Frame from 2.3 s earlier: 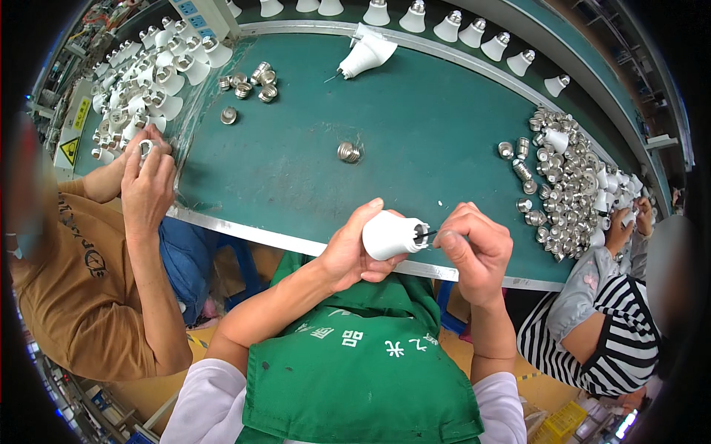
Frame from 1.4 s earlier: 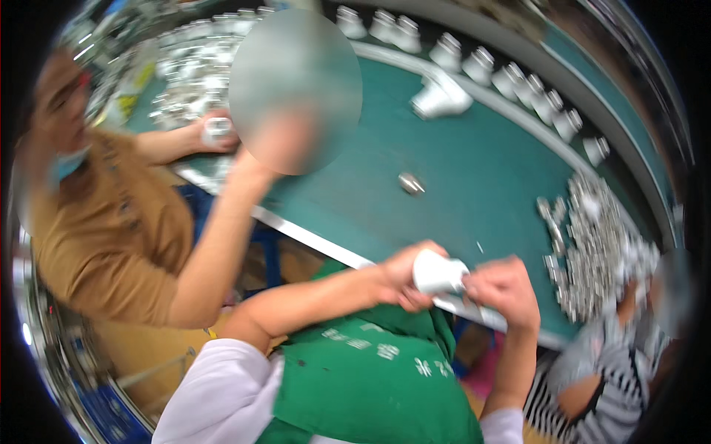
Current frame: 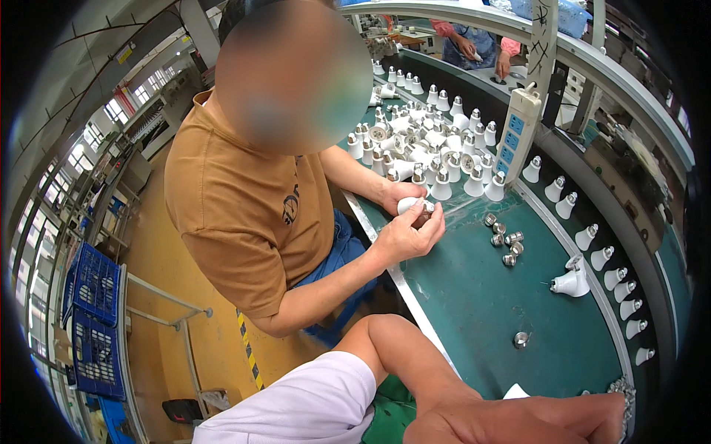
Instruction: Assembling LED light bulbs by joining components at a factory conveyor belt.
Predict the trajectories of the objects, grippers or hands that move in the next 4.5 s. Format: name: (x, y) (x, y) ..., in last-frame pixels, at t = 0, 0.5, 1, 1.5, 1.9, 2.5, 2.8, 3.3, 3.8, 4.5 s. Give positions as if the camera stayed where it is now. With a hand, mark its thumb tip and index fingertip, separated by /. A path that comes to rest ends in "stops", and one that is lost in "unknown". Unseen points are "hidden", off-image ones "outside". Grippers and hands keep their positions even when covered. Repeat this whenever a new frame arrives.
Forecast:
white bulb housing: (515, 393) (516, 398) (521, 419) (492, 388) (488, 398) (501, 394) (505, 384) (502, 413) (501, 416) (487, 413)
silver screw cap: (587, 400) (587, 400) (587, 400) (587, 400) (587, 400) (587, 400) (570, 408) (536, 419) (524, 423) (509, 430)
right hand: (524, 414)/(526, 412) (525, 418)/(525, 416) (535, 424)/(531, 424) (514, 403)/(511, 397) (506, 412)/(508, 409) (535, 415)/(541, 407) (577, 406)/(589, 398) (524, 422)/(543, 411) (518, 427)/(534, 413) (494, 437)/(522, 419)

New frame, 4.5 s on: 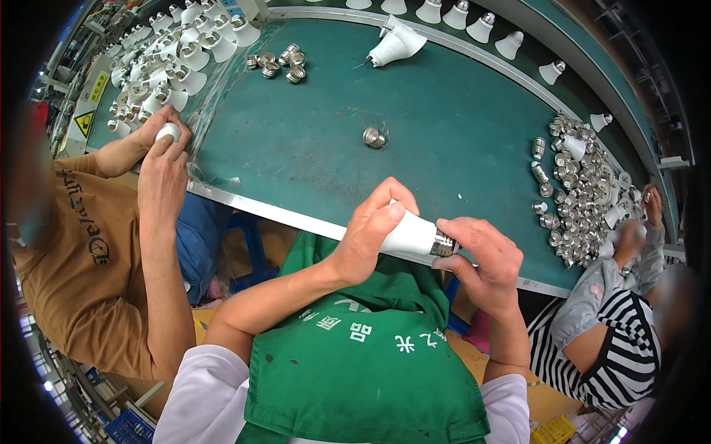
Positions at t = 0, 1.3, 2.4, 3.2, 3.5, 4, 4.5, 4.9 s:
white bulb housing: (409, 235) (516, 51) stops
silver screw cap: (443, 243) (526, 43) stops
white bulb housing: (412, 39) (412, 39) (431, 99) (404, 182) (412, 192) (432, 205) (421, 206) (386, 174)
left hand: (397, 208)/(409, 210) (421, 251)/(425, 225) (411, 214)/(414, 198) (373, 178)/(387, 167) (382, 178)/(404, 175) (404, 190)/(416, 176) (394, 210)/(400, 177) (363, 168)/(407, 168)
right hand: (435, 260)/(446, 221) (457, 45)/(461, 26) (436, 109)/(436, 95) (520, 135)/(535, 147) (518, 140)/(527, 142) (510, 135)/(519, 132) (509, 140)/(524, 129) (463, 174)/(465, 169)

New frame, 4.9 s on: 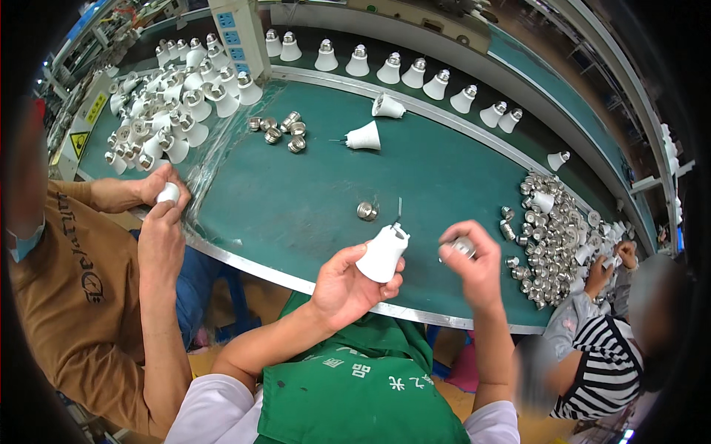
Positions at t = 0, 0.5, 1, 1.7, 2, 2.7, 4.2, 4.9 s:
white bulb housing: (383, 254) (373, 274) (391, 270) (417, 275) (384, 264) (397, 275) (405, 279) (416, 291)
silver screw cap: (462, 249) (442, 278) hidden hidden hidden (449, 298) hidden (457, 314)
left hand: (360, 244)/(397, 243) (367, 245)/(397, 269) (381, 242)/(404, 275) (402, 274)/(421, 250) (382, 288)/(386, 242) (396, 299)/(400, 255) (404, 297)/(402, 270) (407, 308)/(413, 276)
right hand: (444, 247)/(446, 242) (412, 266)/(411, 257) (418, 263)/(414, 247) (446, 265)/(445, 259) (484, 249)/(484, 248) (429, 276)/(434, 277) (422, 288)/(423, 284) (438, 301)/(439, 298)

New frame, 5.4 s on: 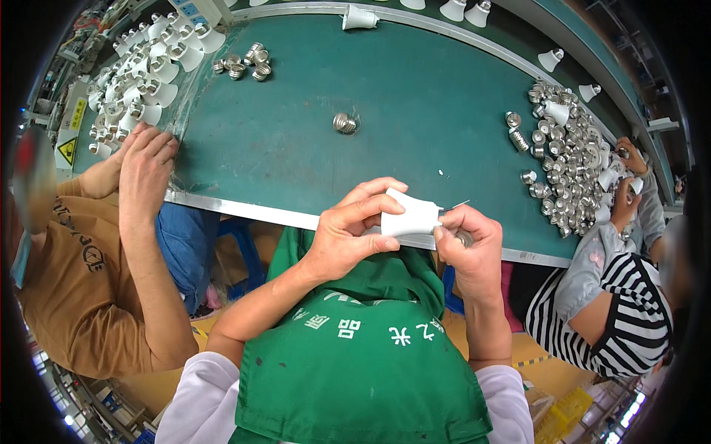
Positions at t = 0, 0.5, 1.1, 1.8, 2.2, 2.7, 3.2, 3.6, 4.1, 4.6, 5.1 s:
white bulb housing: (409, 215) (395, 199) (410, 235) (411, 246) (399, 216) (383, 265) (469, 72) (480, 30) (515, 44) stops
silver screw cap: (463, 238) (478, 207) (441, 208) (438, 216) (432, 230) (415, 276) (499, 73) (490, 22) (525, 35) stops
white bulb housing: (557, 112) (557, 112) (557, 112) (557, 112) (557, 112) (557, 112) (557, 112) (557, 112) (548, 109) (549, 106) (472, 158)
left hand: (397, 251)/(400, 213) (386, 221)/(383, 183) (419, 257)/(416, 209) (417, 268)/(417, 222) (383, 214)/(395, 189) (374, 269)/(379, 246) (404, 224)/(390, 172) (406, 243)/(407, 217) (410, 249)/(412, 221) (399, 236)/(400, 210) (467, 140)/(470, 142)
right hand: (434, 232)/(435, 230) (464, 213)/(468, 185) (438, 212)/(447, 192) (441, 223)/(439, 200) (419, 251)/(432, 209) (400, 287)/(416, 251) (496, 80)/(504, 63) (481, 29)/(498, 17) (541, 118)/(548, 104) (541, 117)/(545, 97) (544, 146)/(559, 120)

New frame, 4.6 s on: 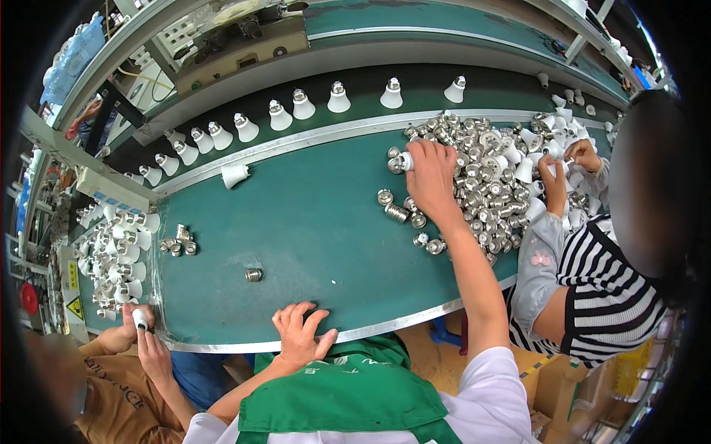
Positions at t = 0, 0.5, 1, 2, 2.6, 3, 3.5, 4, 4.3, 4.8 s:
white bulb housing: (409, 161) (346, 262) (234, 231) (229, 260) stops
white bulb housing: hidden hidden hidden (471, 141) (395, 179) (293, 218) (236, 193) (214, 212) stops
white bulb housing: hidden hidden hidden (484, 168) (404, 194) (302, 236) (254, 207) (242, 225) stops
white bulb housing: hidden hidden hidden (477, 176) (477, 176) (477, 176) (484, 179) (342, 209) (283, 236) (258, 245)
left hand: (333, 332)/(323, 315) (334, 251)/(348, 242) (243, 231)/(230, 204) (355, 256)/(353, 227) (356, 255)/(353, 224) (285, 225)/(301, 212) (257, 225)/(251, 199) (280, 290)/(253, 267) (301, 303)/(278, 282) (292, 321)/(275, 307)
right hand: (417, 166)/(410, 148) (410, 211)/(419, 173) (486, 180)/(490, 130) (478, 139)/(481, 133) (390, 201)/(400, 168) (299, 271)/(302, 214) (489, 188)/(497, 171) (381, 194)/(379, 184) (326, 227)/(312, 218) (438, 159)/(444, 135)

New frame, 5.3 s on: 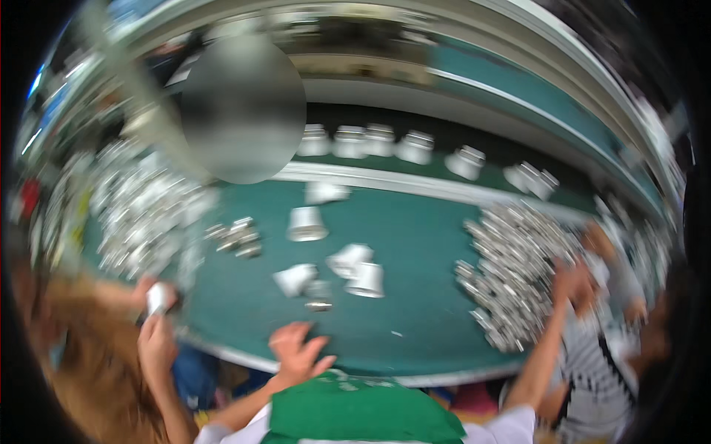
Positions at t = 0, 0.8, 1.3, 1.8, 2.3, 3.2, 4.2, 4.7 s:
left hand: (333, 359)/(324, 341) (349, 345)/(338, 328) (354, 346)/(344, 329) (354, 345)/(345, 330) (351, 350)/(343, 333) (360, 359)/(359, 343) outside (410, 348)/(430, 329)
right hand: (559, 266)/(574, 262) (488, 183)/(500, 168) (496, 199)/(509, 183) (497, 235)/(515, 212) (395, 293)/(402, 259) (563, 299)/(579, 300) (567, 281)/(582, 291) (562, 287)/(581, 278)

